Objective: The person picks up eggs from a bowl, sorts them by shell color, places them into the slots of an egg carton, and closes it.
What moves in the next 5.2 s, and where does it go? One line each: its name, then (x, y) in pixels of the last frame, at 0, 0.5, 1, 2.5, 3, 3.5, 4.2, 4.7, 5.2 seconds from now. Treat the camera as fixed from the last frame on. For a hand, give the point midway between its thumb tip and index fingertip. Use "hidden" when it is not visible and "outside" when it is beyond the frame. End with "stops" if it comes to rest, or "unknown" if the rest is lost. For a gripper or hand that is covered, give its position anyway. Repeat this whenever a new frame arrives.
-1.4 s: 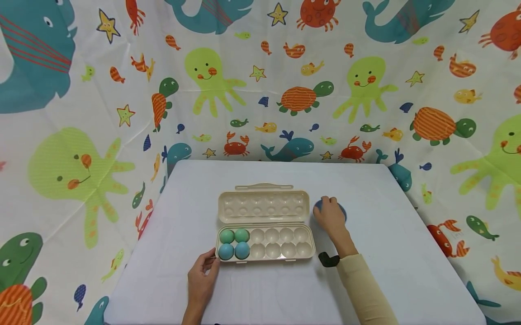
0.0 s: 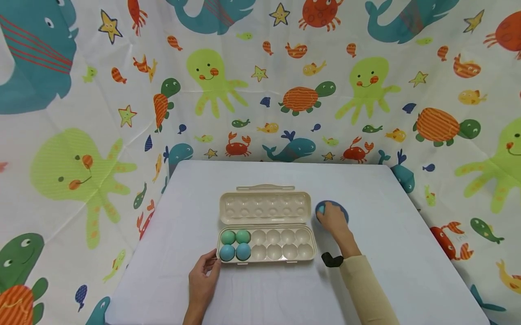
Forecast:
blue egg: (322, 210) (323, 206) (315, 203) (259, 249) stops
right hand: (319, 212) (321, 207) (310, 201) (253, 251) (251, 252) (253, 250) (271, 228) (298, 212) (308, 215)

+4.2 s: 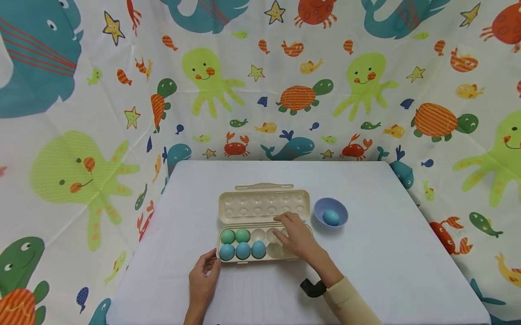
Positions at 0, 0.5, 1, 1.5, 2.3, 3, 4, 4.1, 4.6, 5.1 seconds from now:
blue egg: (331, 217) (331, 217) hidden hidden hidden (328, 202) (282, 239) (282, 241) (279, 246) (276, 247)
right hand: (270, 227) (297, 210) (307, 213) (320, 212) (322, 215) (324, 201) (273, 242) (272, 244) (271, 248) (268, 248)

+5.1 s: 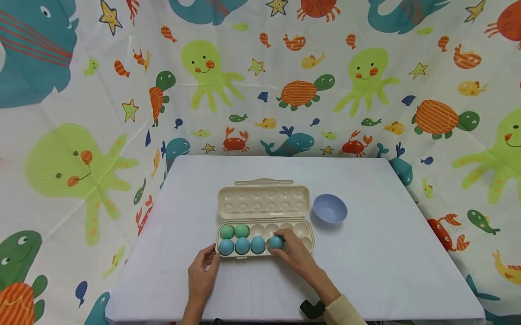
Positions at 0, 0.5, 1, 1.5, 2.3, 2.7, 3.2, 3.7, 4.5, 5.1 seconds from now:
beige plastic egg carton with hinged lid: (264, 219) (264, 219) (264, 219) (264, 219) (264, 219) (264, 219) (265, 222) (265, 222) (265, 230) (265, 237)
left hand: (211, 251) (212, 251) (212, 251) (212, 251) (211, 251) (202, 239) (205, 197) (214, 195) (219, 206) (223, 228)
right hand: (268, 245) (266, 244) (265, 244) (272, 223) (298, 185) (297, 186) (298, 186) (298, 188) (300, 204) (297, 231)

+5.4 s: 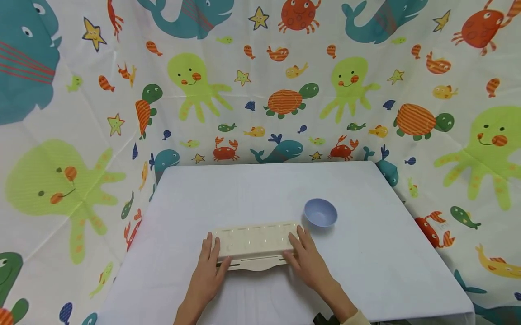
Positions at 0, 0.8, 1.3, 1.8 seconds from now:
left hand: (219, 249) (224, 258) (227, 261) (228, 261)

